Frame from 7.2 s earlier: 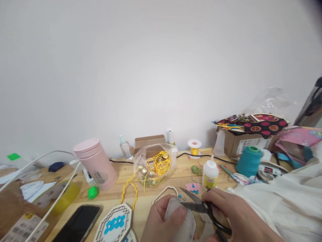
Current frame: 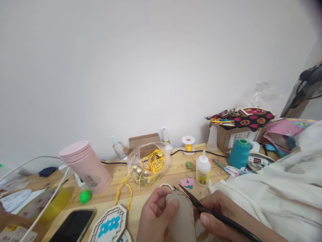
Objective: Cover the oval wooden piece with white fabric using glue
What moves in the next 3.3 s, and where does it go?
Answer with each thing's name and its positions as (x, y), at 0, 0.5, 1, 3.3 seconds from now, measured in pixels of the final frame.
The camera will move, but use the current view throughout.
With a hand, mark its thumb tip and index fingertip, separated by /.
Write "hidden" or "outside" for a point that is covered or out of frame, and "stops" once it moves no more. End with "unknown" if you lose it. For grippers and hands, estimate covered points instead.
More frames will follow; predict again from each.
fabric-covered oval wooden piece: (181, 216) (181, 215) (180, 214) (171, 206)
right hand: (200, 216)/(202, 240) (195, 217)/(206, 231) (191, 212)/(197, 225) (207, 234)/(196, 219)

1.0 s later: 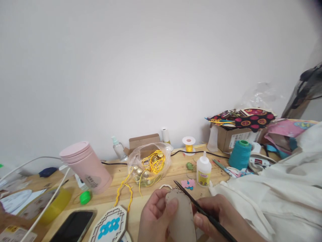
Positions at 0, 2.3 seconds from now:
fabric-covered oval wooden piece: (181, 216) (172, 207)
right hand: (192, 214)/(198, 227) (208, 237)/(197, 221)

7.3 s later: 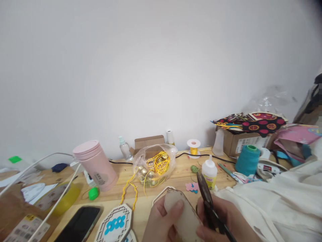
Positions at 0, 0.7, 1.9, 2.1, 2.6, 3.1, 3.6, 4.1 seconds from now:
black scissors: (210, 207) (202, 215) (215, 194) (212, 196) (213, 204) (219, 196) (219, 202) (208, 210)
fabric-covered oval wooden piece: (183, 215) (182, 217) (181, 219) (182, 221) (192, 228) (185, 221) (182, 222) (171, 215)
left hand: (183, 199)/(181, 200) (186, 202)/(183, 203) (189, 207)/(188, 203) (191, 209)/(190, 207) (201, 226)/(200, 230) (181, 197)/(191, 203) (184, 205)/(182, 205) (176, 194)/(171, 190)
right hand: (196, 227)/(203, 219) (198, 229)/(197, 233) (212, 197)/(203, 198) (211, 199)/(200, 198) (196, 216)/(198, 205) (199, 206)/(202, 200) (205, 209)/(201, 193) (207, 221)/(213, 225)

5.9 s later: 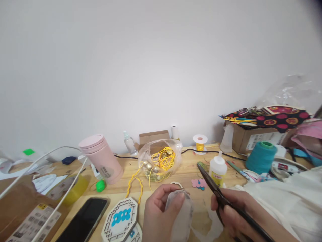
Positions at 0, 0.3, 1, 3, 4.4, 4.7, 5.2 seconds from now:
black scissors: (222, 200) (223, 200) (219, 203) (218, 215) (224, 215) (236, 221) (225, 200)
fabric-covered oval wooden piece: (180, 216) (179, 215) (185, 216) (180, 220) (199, 222) (202, 207) (182, 194)
left hand: (184, 190)/(179, 192) (177, 184)/(178, 190) (184, 190)/(183, 190) (187, 194)/(182, 194) (163, 181)/(163, 176) (179, 185)/(192, 187) (179, 188)/(175, 174)
right hand: (218, 206)/(213, 216) (249, 221)/(210, 217) (216, 209)/(218, 211) (227, 218)/(221, 224) (212, 218)/(211, 218) (222, 214)/(216, 210) (210, 207)/(208, 190)

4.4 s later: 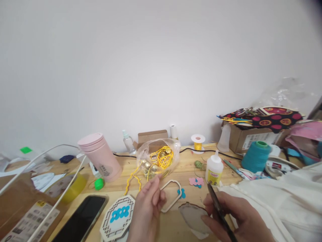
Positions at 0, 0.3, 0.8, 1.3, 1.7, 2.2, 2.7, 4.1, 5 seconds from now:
black scissors: (219, 211) (230, 216) (220, 197) (212, 199) (212, 199) (207, 208) (213, 200) (232, 192) (211, 199)
fabric-covered oval wooden piece: (195, 218) (198, 204) (179, 191) (178, 191) (178, 194) (177, 212) (196, 222) (191, 219) (186, 222)
left hand: (161, 179)/(161, 174) (177, 182)/(189, 185) (176, 186)/(173, 172) (176, 186)/(172, 172) (174, 184)/(174, 180) (172, 183)/(173, 186) (194, 199)/(201, 201) (182, 199)/(182, 177) (189, 194)/(193, 186)
right hand: (207, 214)/(207, 213) (217, 210)/(211, 205) (206, 203)/(204, 187) (203, 211)/(198, 196) (201, 211)/(197, 196) (201, 221)/(199, 214) (198, 212)/(201, 198) (217, 197)/(214, 195) (219, 207)/(205, 195)

